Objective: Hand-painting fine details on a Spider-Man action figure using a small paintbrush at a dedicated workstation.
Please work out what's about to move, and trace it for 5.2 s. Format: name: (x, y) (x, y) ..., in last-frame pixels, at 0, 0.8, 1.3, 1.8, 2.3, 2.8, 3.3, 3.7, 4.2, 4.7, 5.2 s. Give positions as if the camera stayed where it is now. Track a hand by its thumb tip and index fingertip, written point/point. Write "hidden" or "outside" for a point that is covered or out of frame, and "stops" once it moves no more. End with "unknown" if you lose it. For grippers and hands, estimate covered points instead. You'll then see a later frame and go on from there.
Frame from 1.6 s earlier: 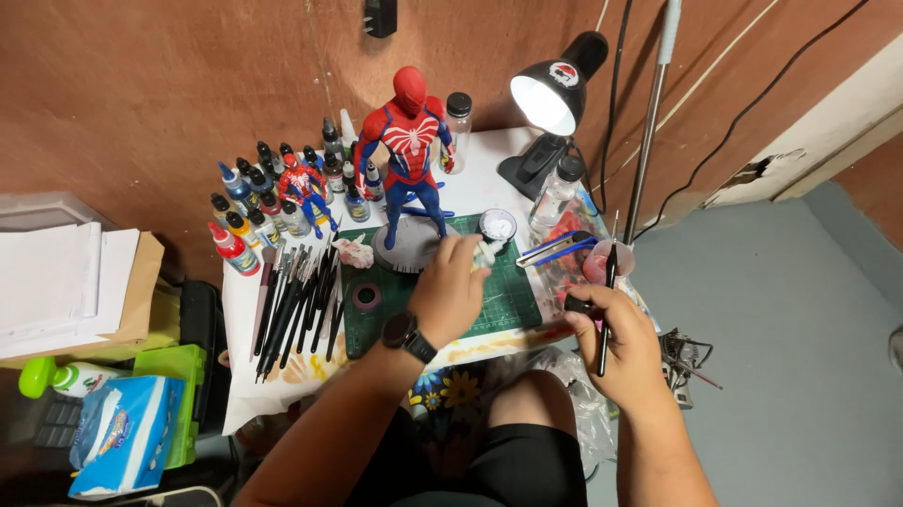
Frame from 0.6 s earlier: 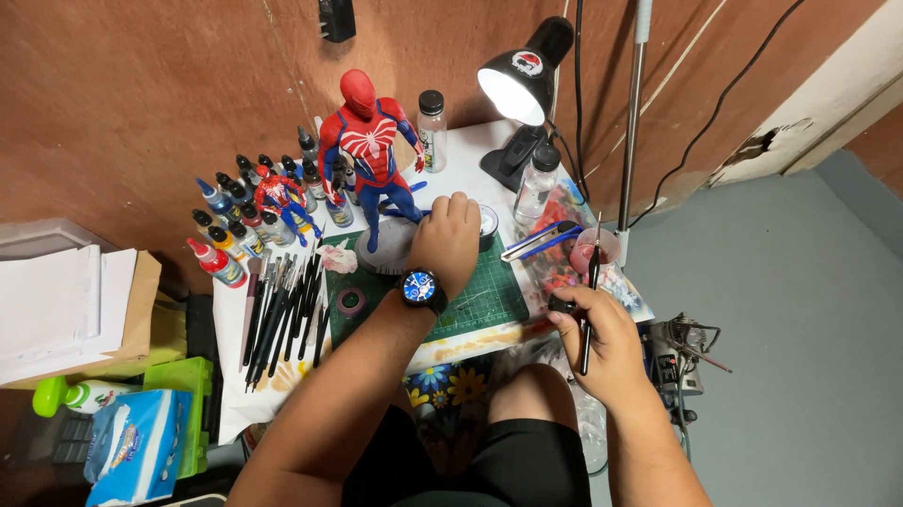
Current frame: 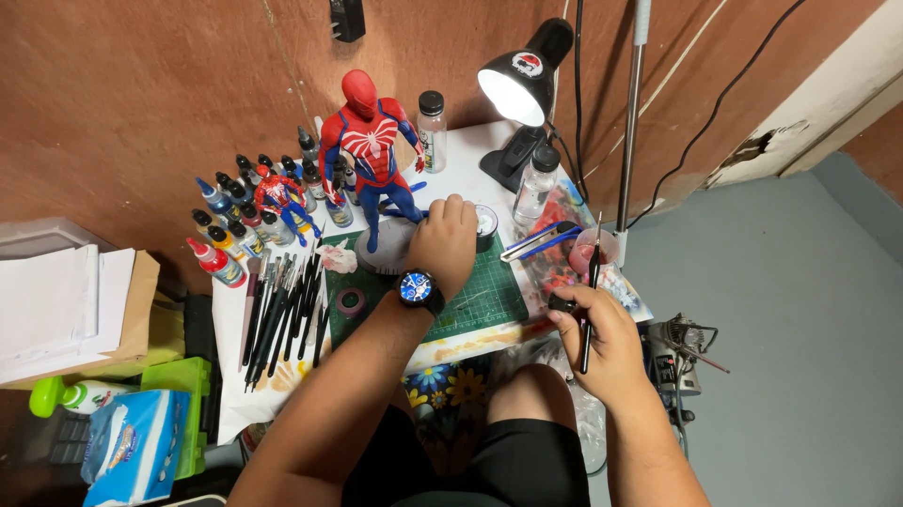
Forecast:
large Spider-Man figure: (370, 162) (370, 162) (370, 162) (370, 162) (370, 162) (370, 162) (370, 162) (370, 162) (370, 162) (368, 157) (365, 121)
fine black paintbrush: (590, 301) (544, 243) (525, 323) (524, 346) (516, 350) (500, 358) (515, 280) stops
white paint dropper bottle: hidden (481, 264) (480, 345) (475, 357) (466, 361) (404, 347) (215, 305) (224, 299) stops
small black bottle cap: (562, 303) (516, 254) (501, 338) (498, 352) (494, 353) (418, 341) (211, 291) stops
left hand: (468, 216)/(464, 222) (482, 276)/(484, 247) (472, 350)/(488, 333) (465, 367)/(477, 340) (460, 377)/(458, 342) (392, 360)/(392, 328) (232, 308)/(202, 289) (240, 318)/(225, 305) (381, 201)/(366, 176) (372, 193)/(363, 165) (361, 167)/(364, 139)
right hand: (553, 310)/(557, 291) (515, 265)/(512, 249) (501, 351)/(503, 322) (495, 360)/(495, 342) (489, 363)/(490, 350) (469, 355)/(474, 326) (488, 275)/(495, 262) (487, 273)/(493, 262) (484, 271)/(489, 259) (485, 271)/(488, 260) (504, 275)/(496, 259)

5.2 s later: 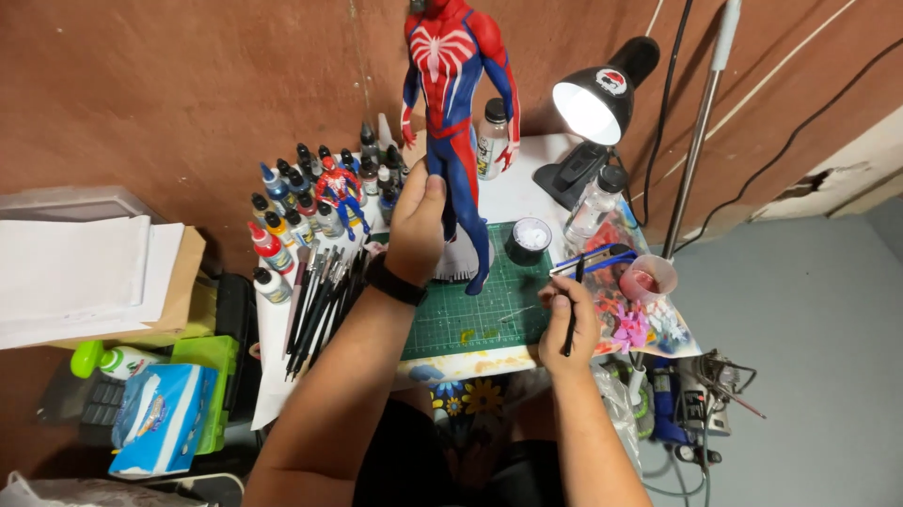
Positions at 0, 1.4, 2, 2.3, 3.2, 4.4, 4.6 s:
large Spider-Man figure: (451, 127) (461, 141) (427, 137) (420, 142) (429, 145) (423, 151) (421, 150)
fine black paintbrush: (574, 303) (600, 262) (605, 268) (608, 274) (612, 271) (559, 320) (555, 319)
left hand: (436, 172)/(440, 143) (447, 176)/(459, 158) (405, 172)/(460, 169) (393, 173)/(459, 172) (404, 171)/(467, 169) (405, 182)/(465, 176) (406, 182)/(466, 179)
right hand: (563, 296)/(555, 278) (578, 246)/(579, 245) (587, 252)/(587, 245) (588, 253)/(589, 246) (586, 252)/(591, 245) (530, 306)/(531, 302) (524, 305)/(525, 301)

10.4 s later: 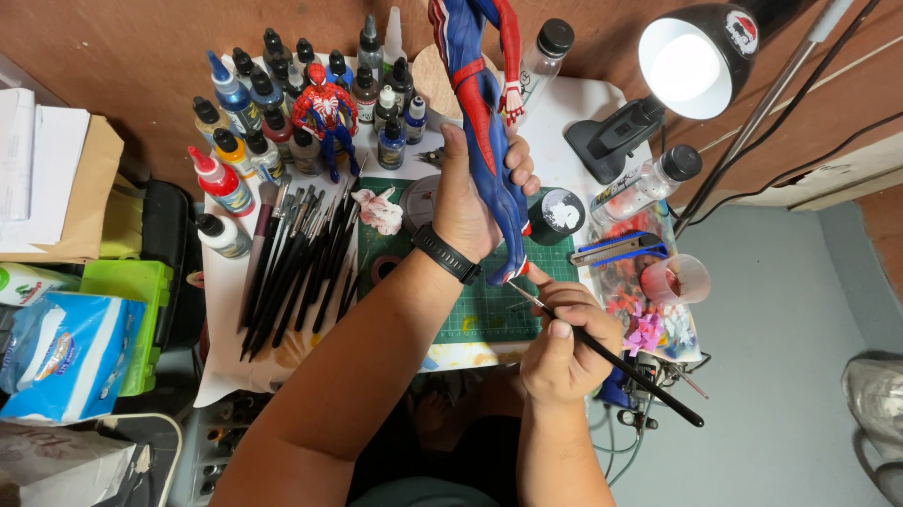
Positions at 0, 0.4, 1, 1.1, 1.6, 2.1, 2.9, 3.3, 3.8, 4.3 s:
fine black paintbrush: (605, 353) (605, 354) (603, 352) (608, 352) (656, 335) (641, 264) (607, 369) (613, 367) (623, 365) (614, 367)
right hand: (562, 323)/(559, 316) (561, 320)/(558, 314) (558, 322)/(555, 316) (563, 323)/(559, 316) (620, 296)/(613, 292) (606, 240)/(605, 237) (568, 338)/(567, 330) (576, 334)/(573, 328) (581, 326)/(578, 320) (573, 320)/(569, 315)

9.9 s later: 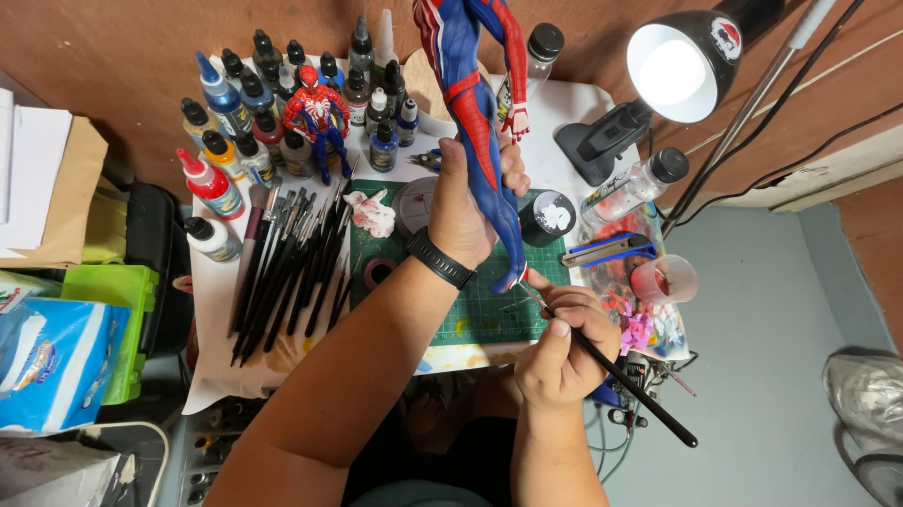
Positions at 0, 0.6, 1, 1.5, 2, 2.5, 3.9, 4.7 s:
large Spider-Man figure: (470, 106) (466, 97) (475, 97) (481, 100) (525, 107) (577, 132) (588, 146) (587, 146)
fine black paintbrush: (608, 363) (651, 344) (663, 281) (634, 249) (706, 310) (664, 317) (644, 313) (633, 319)
left hand: (441, 139)/(498, 141) (430, 130)/(504, 148) (434, 129)/(514, 139) (440, 124)/(518, 138) (482, 132)/(548, 160) (532, 152)/(587, 200) (551, 166)/(577, 217) (557, 167)/(574, 217)
right hand: (562, 321)/(558, 318) (612, 313)/(607, 314) (619, 251)/(617, 250) (604, 232)/(600, 231) (659, 300)/(651, 291) (593, 341)/(589, 322) (558, 326)/(560, 319) (547, 329)/(549, 325)

